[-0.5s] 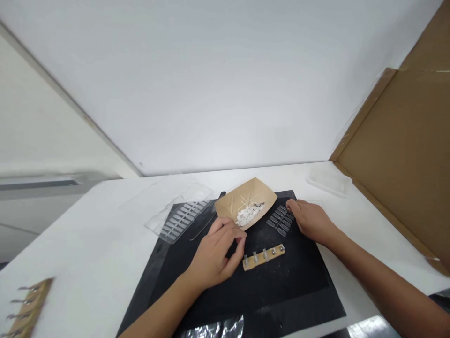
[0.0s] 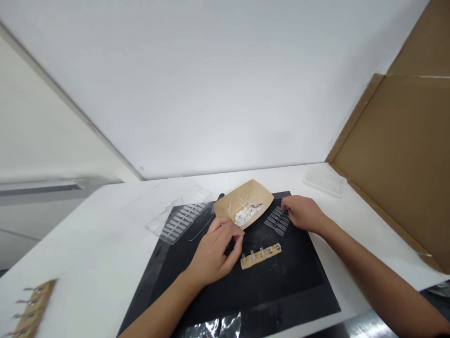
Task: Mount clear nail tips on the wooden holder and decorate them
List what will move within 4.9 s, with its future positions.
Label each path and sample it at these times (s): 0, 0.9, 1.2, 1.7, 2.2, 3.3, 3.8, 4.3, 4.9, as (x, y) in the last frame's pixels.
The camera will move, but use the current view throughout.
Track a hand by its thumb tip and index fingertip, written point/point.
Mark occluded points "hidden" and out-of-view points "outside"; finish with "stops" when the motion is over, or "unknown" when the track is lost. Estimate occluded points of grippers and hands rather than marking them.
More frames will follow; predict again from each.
strip of clear nail tips: (278, 221) (276, 214) (278, 215) (264, 224) (259, 234) (258, 231) (256, 233) (250, 231) (254, 243)
left hand: (239, 237)/(244, 240) (238, 238)/(244, 239) (240, 238)/(246, 238) (248, 237)/(248, 219) (247, 236)/(248, 235) (246, 237)/(248, 236) (248, 240)/(251, 242) (244, 239)/(243, 245) (253, 244)/(254, 245)
right hand: (293, 212)/(285, 212) (289, 210)/(284, 207) (290, 211)/(287, 207) (283, 219)/(288, 220) (275, 222)/(267, 220) (277, 224)/(277, 203) (273, 216)/(281, 220) (273, 225)/(279, 227) (270, 235)/(280, 222)

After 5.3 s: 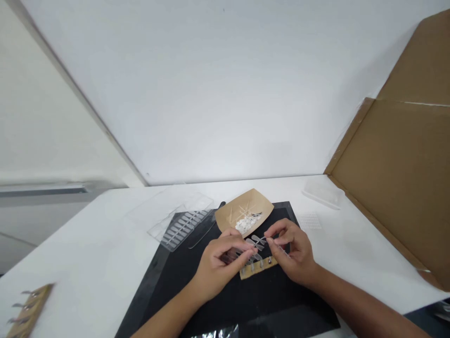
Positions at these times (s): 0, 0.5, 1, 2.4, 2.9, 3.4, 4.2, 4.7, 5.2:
strip of clear nail tips: (253, 250) (246, 250) (243, 255) (245, 262) stops
left hand: (251, 251)/(253, 252) (252, 250)/(254, 245) (250, 252)/(254, 257) (253, 259)/(257, 261) (253, 259)/(259, 258) (253, 260)/(258, 261) (252, 257)/(255, 262) (254, 262)/(259, 265) (253, 262)/(258, 263)
right hand: (270, 244)/(277, 248) (267, 243)/(272, 250) (269, 261)/(259, 255) (260, 258)/(262, 251) (262, 262)/(266, 253) (262, 258)/(271, 249) (266, 248)/(269, 244) (265, 255)/(269, 240) (259, 251)/(265, 247)

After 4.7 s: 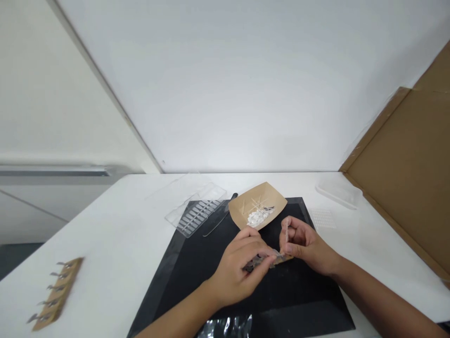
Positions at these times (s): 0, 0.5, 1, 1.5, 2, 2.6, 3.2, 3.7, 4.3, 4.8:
strip of clear nail tips: (266, 258) (266, 256) (263, 253) (262, 254) (266, 253) (265, 253) (263, 246) stops
left hand: (272, 256)/(278, 260) (270, 255)/(277, 257) (269, 251)/(276, 253) (269, 252)/(278, 253) (270, 251)/(279, 252) (271, 253)/(278, 252) (269, 241)/(269, 246) (269, 242)/(271, 252) (269, 240)/(269, 251) (269, 239)/(268, 244)
right hand: (284, 250)/(286, 235) (277, 245)/(281, 241) (275, 247)/(272, 241) (275, 252)/(274, 245) (280, 245)/(284, 254) (281, 248)/(285, 256) (277, 246)/(279, 244) (277, 240)/(280, 239) (279, 244)/(281, 241) (274, 252)/(278, 245)

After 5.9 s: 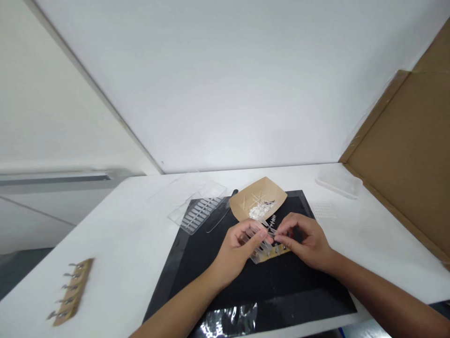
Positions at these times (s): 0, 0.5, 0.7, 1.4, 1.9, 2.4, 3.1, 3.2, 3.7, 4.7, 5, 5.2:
strip of clear nail tips: (262, 242) (259, 237) (260, 238) (261, 242) (261, 237) (270, 244) (297, 227) (309, 214) (311, 206) stops
black nail file: (225, 205) (225, 205) (225, 205) (225, 205) (225, 205) (225, 205) (225, 205) (225, 205) (223, 199) (231, 175) (250, 184) (246, 187)
left hand: (267, 230)/(266, 239) (268, 232)/(267, 238) (268, 233)/(267, 239) (271, 238)/(271, 242) (268, 235)/(269, 241) (273, 242)/(273, 249) (243, 216)/(242, 213) (228, 210)/(228, 211) (220, 216)/(219, 221) (217, 198)/(217, 196) (241, 206)/(243, 197) (242, 210)/(243, 198)
right hand: (276, 239)/(278, 237) (274, 248)/(279, 243) (276, 251)/(277, 244) (276, 246)/(276, 243) (288, 226)/(289, 232) (277, 234)/(270, 226) (299, 210)/(293, 210) (308, 203)/(304, 203) (326, 194)/(324, 191) (321, 198)/(322, 199) (300, 207)/(301, 206) (277, 218)/(283, 219)

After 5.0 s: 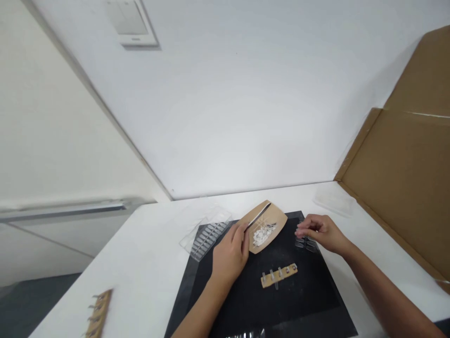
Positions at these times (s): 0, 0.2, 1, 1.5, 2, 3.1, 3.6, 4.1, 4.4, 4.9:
black nail file: (255, 218) (252, 220) (254, 227) (257, 233) (251, 230) (264, 242) (266, 239) stops
clear nail tip: hidden hidden (261, 233) (262, 236) (260, 238) (273, 229) (269, 230) (269, 225) stops
left hand: (247, 233)/(249, 224) (248, 236)/(248, 224) (254, 240)/(258, 232) (255, 245)/(260, 236) (254, 241)/(260, 234) (261, 244)/(261, 241) (262, 243)/(261, 248) stops
right hand: (299, 233)/(301, 231) (280, 245)/(285, 246) (261, 233)/(266, 233) (260, 239)/(265, 235) (259, 240)/(264, 243) (277, 228)/(278, 233) (270, 229)/(271, 236) stops

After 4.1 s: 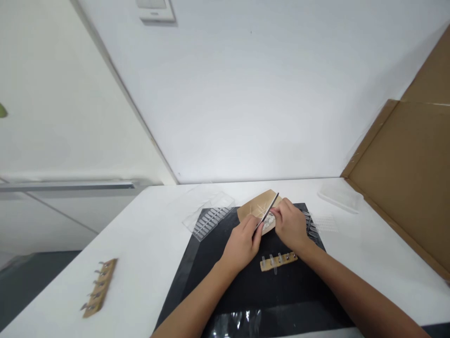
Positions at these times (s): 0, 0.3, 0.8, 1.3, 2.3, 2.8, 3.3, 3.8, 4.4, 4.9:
clear nail tip: (271, 210) (270, 211) (268, 210) (267, 211) (263, 217) (264, 215) (264, 217) (269, 215) stops
left hand: (261, 226)/(262, 230) (260, 225)/(261, 230) (259, 224)/(260, 230) (258, 223)/(259, 229) (258, 224)/(259, 230) (259, 225)/(260, 230) (259, 224)/(260, 227) (255, 222)/(258, 213) (259, 224)/(264, 226) (261, 224)/(265, 233)

